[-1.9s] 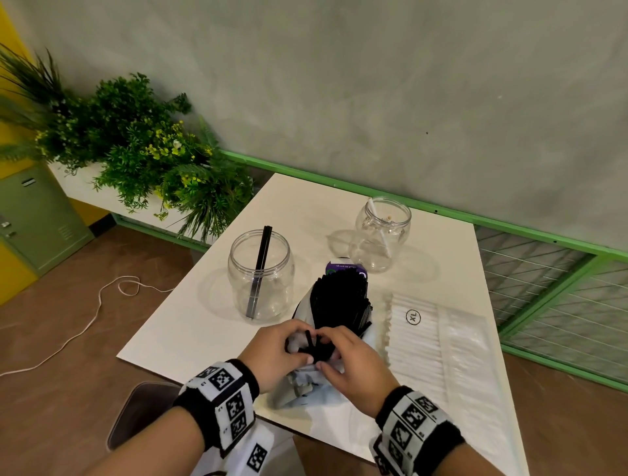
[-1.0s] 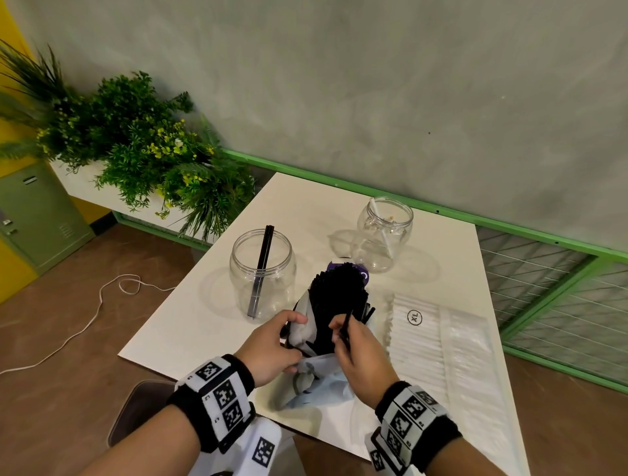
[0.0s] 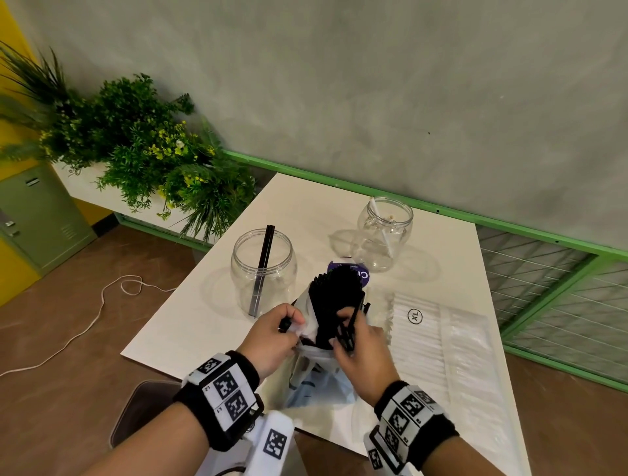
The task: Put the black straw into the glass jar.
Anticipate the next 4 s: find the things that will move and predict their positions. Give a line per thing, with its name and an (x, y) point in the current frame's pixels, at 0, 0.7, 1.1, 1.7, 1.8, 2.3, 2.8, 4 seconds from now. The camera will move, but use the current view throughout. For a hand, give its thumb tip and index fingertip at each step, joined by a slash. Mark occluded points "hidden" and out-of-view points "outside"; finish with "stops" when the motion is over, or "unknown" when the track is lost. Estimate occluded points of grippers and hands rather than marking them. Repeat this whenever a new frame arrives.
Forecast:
plastic bag of black straws: (325, 336) (327, 335) (322, 335) (325, 336) (326, 335) (336, 350) (338, 330) (338, 322)
left hand: (291, 339)/(303, 328) (291, 337)/(309, 330) (302, 334)/(309, 325) (303, 337)/(316, 311) (305, 333)/(319, 314) (313, 330)/(310, 334) (301, 304)/(309, 308) (306, 323)/(298, 324)
right hand: (332, 342)/(335, 314) (318, 368)/(324, 335) (338, 370)/(342, 359) (327, 352)/(325, 338) (330, 350)/(330, 344) (358, 335)/(363, 342) (363, 318)/(362, 305) (350, 341)/(359, 306)

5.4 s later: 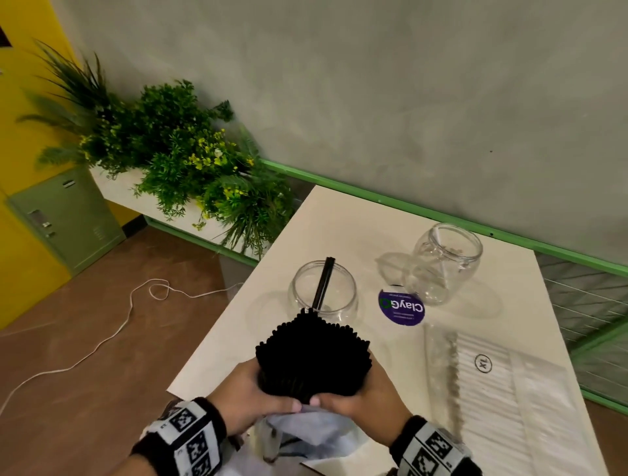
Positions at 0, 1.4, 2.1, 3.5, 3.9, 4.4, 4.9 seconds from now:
plastic bag of black straws: (312, 381) (228, 336) (241, 341) (246, 338) stops
bunch of black straws: hidden (284, 327) (285, 305) (333, 290) (331, 290) (317, 298) (317, 298)
left hand: (302, 413)/(290, 371) (198, 346)/(219, 295) (237, 363)/(238, 306) (240, 364)/(238, 302) (241, 360)/(238, 299) stops
right hand: (315, 402)/(332, 352) (260, 328)/(272, 318) (271, 274)/(282, 276) (337, 264)/(349, 258) (328, 262)/(343, 246) (303, 265)/(309, 244) (307, 269)/(297, 250)

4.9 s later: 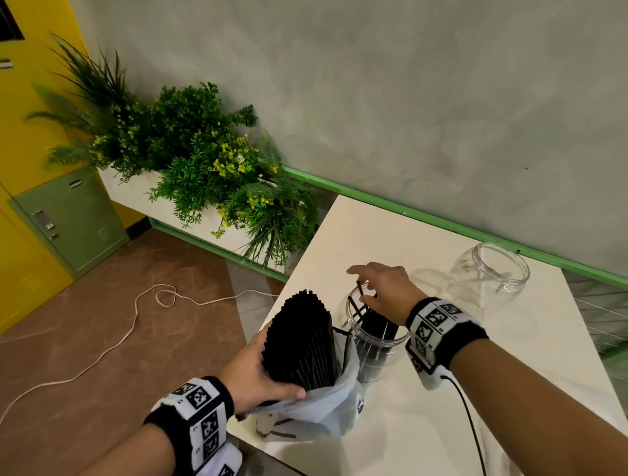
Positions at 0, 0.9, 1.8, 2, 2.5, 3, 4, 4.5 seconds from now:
right hand: (360, 292)/(348, 271) (401, 270)/(388, 269) (378, 279)/(373, 271) (370, 271)/(357, 262) (379, 275)/(372, 275) (393, 273)/(384, 272) (332, 336)/(325, 333) (297, 393)/(330, 313)

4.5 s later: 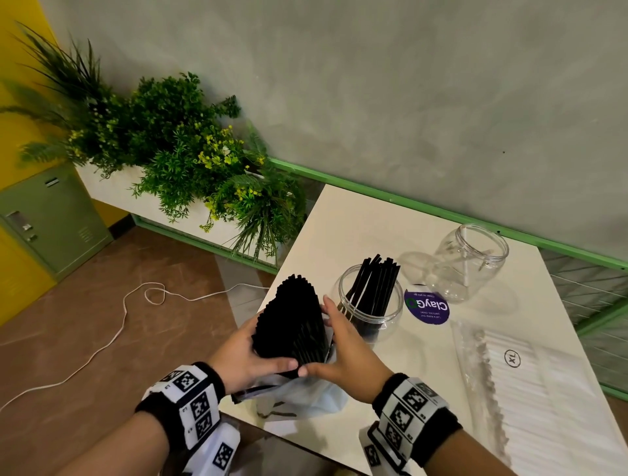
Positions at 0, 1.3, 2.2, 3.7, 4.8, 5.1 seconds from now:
bunch of black straws: hidden (345, 306) (395, 259) (370, 292) stops
right hand: (296, 369)/(324, 294) (349, 273)/(352, 246) (414, 235)/(431, 212) (361, 273)/(357, 256) (387, 264)/(391, 253) (385, 293)/(389, 274)

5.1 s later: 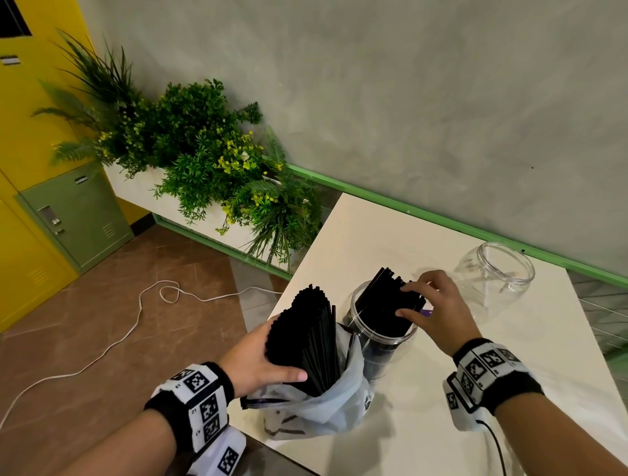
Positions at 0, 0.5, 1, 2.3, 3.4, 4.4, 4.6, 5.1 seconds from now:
bunch of black straws: hidden hidden hidden hidden (326, 341) (377, 292) (392, 287) (434, 263)
right hand: (399, 313)/(404, 292) (407, 264)/(406, 258) (364, 282)/(369, 271) (378, 269)/(381, 275) (310, 341)/(317, 327) (392, 238)/(405, 221) (412, 230)/(427, 203) (485, 205)/(508, 185)

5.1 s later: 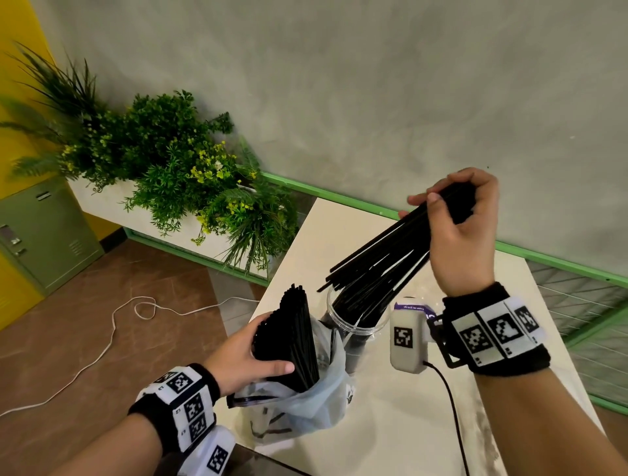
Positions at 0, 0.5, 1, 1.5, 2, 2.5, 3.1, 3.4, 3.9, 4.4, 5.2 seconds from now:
bunch of black straws: (394, 254) (403, 260) (395, 281) (358, 291) (350, 293) (355, 299) stops
single black straw: hidden hidden hidden hidden hidden hidden hidden hidden (377, 311) (383, 272) hidden
right hand: (435, 199)/(451, 180) (444, 221)/(458, 206) (428, 239)/(436, 226) (370, 259)/(373, 246) (349, 259)/(352, 254) (359, 269)/(363, 252) (379, 306)/(381, 287) (378, 305)/(383, 294) (374, 306)/(377, 302) (387, 266)/(389, 254) (345, 283)/(353, 250)

